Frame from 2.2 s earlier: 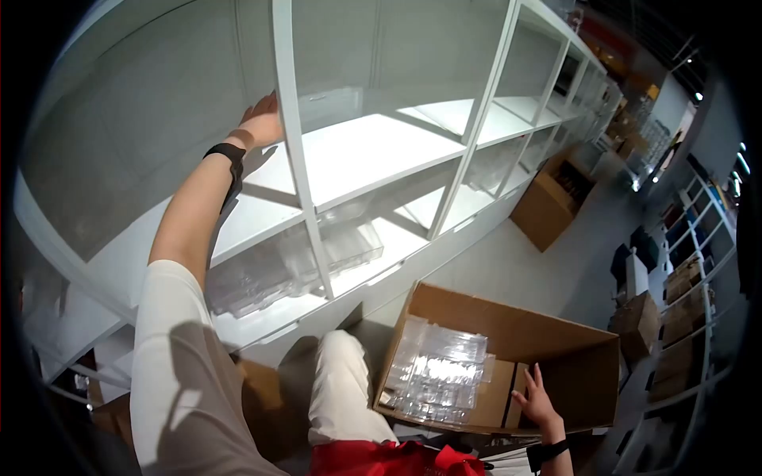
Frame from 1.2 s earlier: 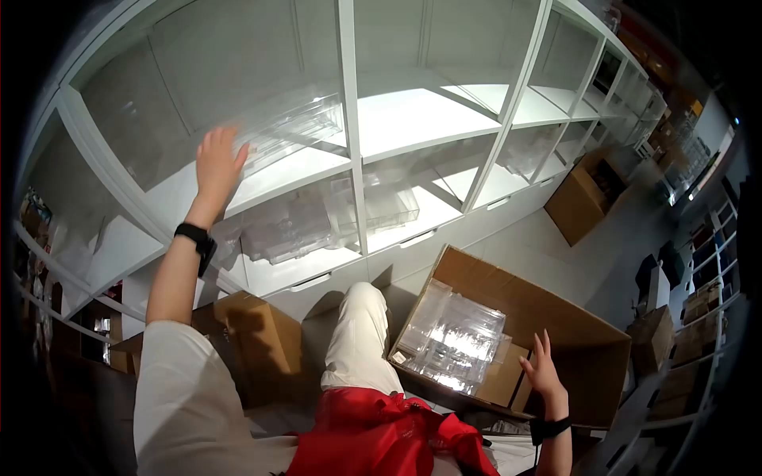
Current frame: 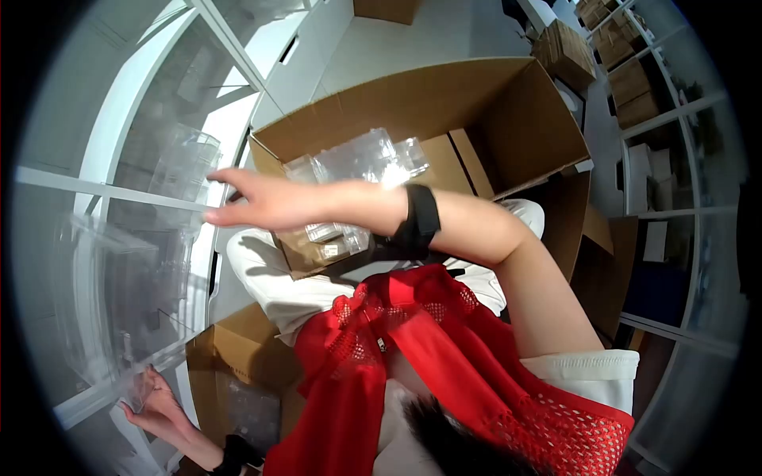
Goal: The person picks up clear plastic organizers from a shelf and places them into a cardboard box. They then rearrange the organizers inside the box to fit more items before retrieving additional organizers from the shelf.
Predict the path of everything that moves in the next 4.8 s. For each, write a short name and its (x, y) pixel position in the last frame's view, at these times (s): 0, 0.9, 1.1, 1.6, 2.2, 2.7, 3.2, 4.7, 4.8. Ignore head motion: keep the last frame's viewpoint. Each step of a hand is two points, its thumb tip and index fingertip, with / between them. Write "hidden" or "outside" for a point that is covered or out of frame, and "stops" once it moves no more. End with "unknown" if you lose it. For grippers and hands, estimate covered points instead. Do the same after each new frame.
long clear tiered organizer: (125, 297) (461, 136) (459, 162) (431, 187) (422, 197) (414, 179) hidden hidden hidden
plastic-wrapped clear organizer with white label: (147, 253) (147, 253) (147, 253) (147, 253) (147, 253) (147, 253) (147, 253) (142, 260) (142, 276)
left hand: (121, 395)/(126, 368) (289, 133)/(284, 107) (266, 152)/(266, 120) (268, 158)/(267, 119) (272, 157)/(270, 118) (272, 160)/(261, 122) (266, 179)/(251, 149) (124, 295)/(137, 287) (130, 313)/(141, 303)
right hand: (207, 223)/(216, 182) (484, 125)/(481, 121) (480, 153)/(482, 144) (461, 181)/(459, 172) (438, 191)/(453, 185) (415, 151)/(417, 153) (420, 192)/(419, 180) (283, 279)/(277, 275) (264, 275)/(255, 267)

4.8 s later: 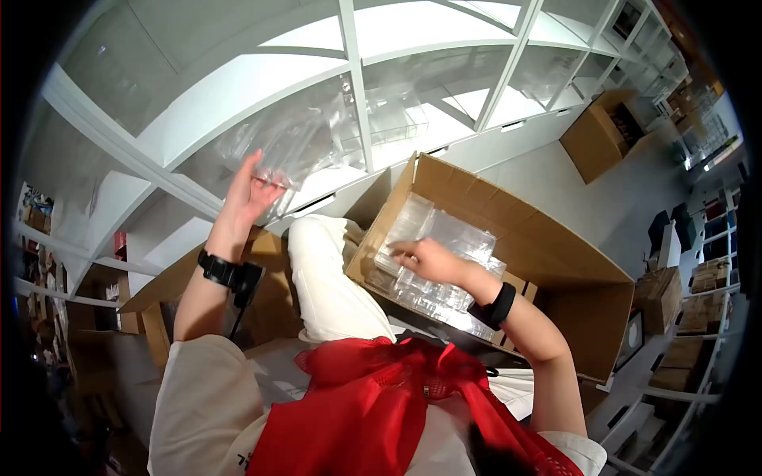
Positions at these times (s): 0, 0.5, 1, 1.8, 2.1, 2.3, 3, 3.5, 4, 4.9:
plastic-wrapped clear organizer with white label: (293, 143) (348, 196) (484, 241) (485, 270) (473, 268) (467, 267) (548, 276) (498, 290) (489, 282) (499, 273)
left hand: (260, 152)/(270, 157) (307, 247)/(315, 230) (445, 239)/(442, 219) (438, 260)/(442, 266) (421, 250)/(434, 260) (415, 248)/(425, 257) (482, 254)/(482, 253) (394, 213)/(406, 175) (392, 212)/(407, 174) (385, 213)/(396, 181)
right hand: (397, 261)/(391, 247) (403, 240)/(399, 222) (513, 281)/(527, 265) (530, 281)/(530, 279) (519, 291)/(515, 292) (512, 294)/(504, 294) (568, 286)/(561, 289) (514, 293)/(518, 293) (506, 289)/(507, 289) (476, 270)/(479, 269)

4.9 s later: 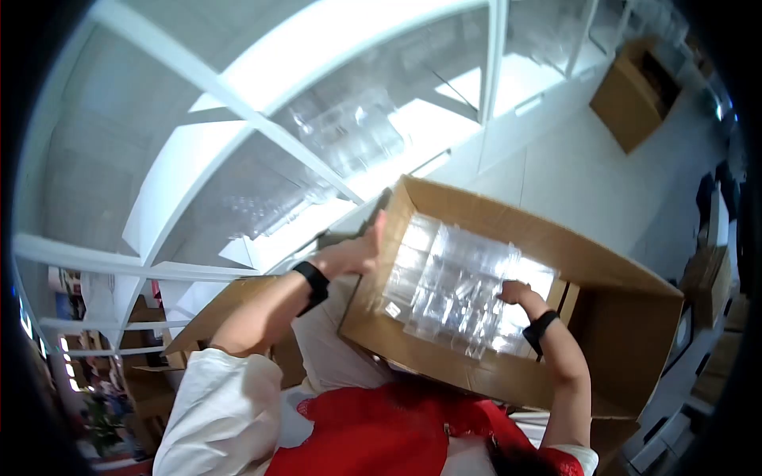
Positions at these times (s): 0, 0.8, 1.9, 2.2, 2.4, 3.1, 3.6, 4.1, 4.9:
left hand: (372, 257)/(381, 218) (73, 283)/(74, 272) (67, 198)/(52, 195) (70, 196)/(57, 191) (66, 197)/(55, 190) unknown
right hand: (497, 297)/(502, 293) (417, 300)/(423, 280) (381, 273)/(404, 255) (381, 274)/(402, 254) (379, 281)/(402, 261) (491, 109)/(466, 1) (627, 98)/(594, 62) unknown

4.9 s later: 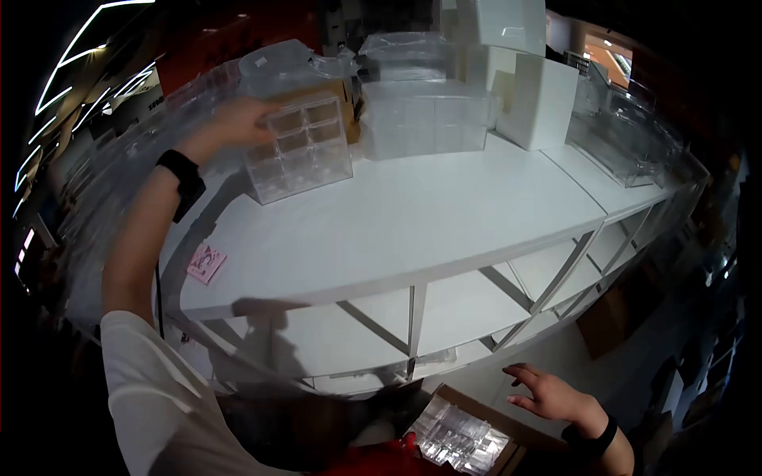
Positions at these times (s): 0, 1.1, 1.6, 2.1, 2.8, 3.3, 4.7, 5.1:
clear grid compartment organizer: (298, 149) (533, 465) outside (495, 475) (488, 448) (488, 446) hidden hidden
left hand: (270, 133)/(277, 104) (570, 433)/(573, 424) outside/(506, 475) (510, 462)/(518, 462) (438, 405)/(452, 394) (442, 405)/(452, 396) (325, 360)/(329, 359) (337, 376)/(326, 363)
right hand: (509, 403)/(509, 370) (570, 472)/(581, 443) outside outside/(520, 464) (502, 453)/(504, 449) (496, 452)/(498, 456) (387, 373)/(391, 369) (374, 363)/(376, 353)

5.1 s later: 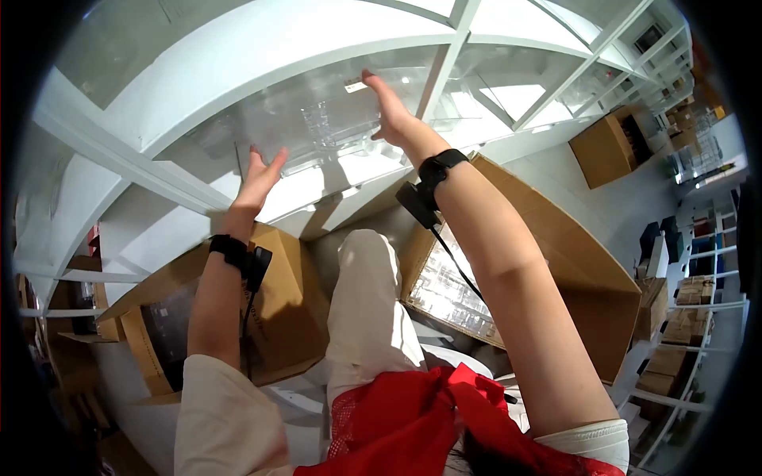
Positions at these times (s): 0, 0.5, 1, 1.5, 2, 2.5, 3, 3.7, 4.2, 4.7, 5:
deep clear divided organizer with small sticker: (316, 123) (302, 169) (521, 267) (580, 321) (548, 315) (517, 321) (524, 324) stops
left hand: (284, 148)/(262, 141) (259, 227)/(235, 207) (441, 256)/(413, 239) (578, 280)/(542, 298) (533, 323)/(523, 322) (506, 320)/(502, 320) (507, 309)/(520, 310) (515, 308)/(521, 299) (511, 272)/(513, 256) (439, 296)/(444, 266) (317, 344)/(311, 306)
right hand: (367, 75)/(361, 77) (381, 180)/(401, 173) (567, 291)/(541, 286) (606, 321)/(585, 329) (564, 328)/(555, 332) (525, 347)/(525, 349) (534, 319)/(532, 322) (538, 314)/(543, 311) (553, 305)/(557, 296) (496, 372)/(490, 349) (502, 368)/(493, 355)

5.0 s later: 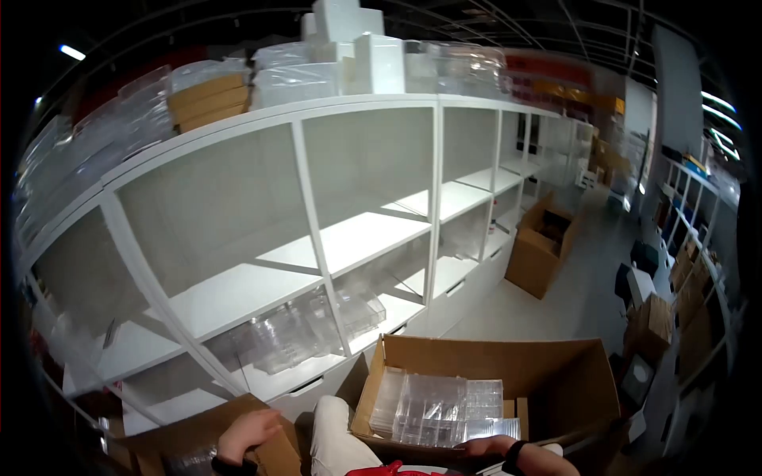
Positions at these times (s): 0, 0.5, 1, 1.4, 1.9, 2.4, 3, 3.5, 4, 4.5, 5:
ribbed clear box with lid: hidden (92, 134) (92, 134) (92, 134) (92, 134) (101, 129) (115, 113) (142, 79) (292, 31) (586, 284) (559, 409)
left hand: (281, 427)/(279, 413) (228, 466)/(221, 454) (227, 471)/(219, 458) (159, 402)/(155, 380) (77, 131)/(76, 116) (105, 128)/(104, 122) (117, 100)/(119, 96) (130, 75)/(132, 69) (268, 64)/(274, 52) (506, 297)/(543, 288) (408, 398)/(431, 391)
right hand: (454, 460)/(449, 456) (350, 445)/(350, 439) (345, 455)/(345, 450) (358, 444)/(357, 440) (368, 373)/(369, 374) (357, 342)/(363, 346) (298, 270)/(297, 275) (153, 59)/(143, 89) outside/(309, 2) (617, 263)/(591, 279) (577, 396)/(560, 404)

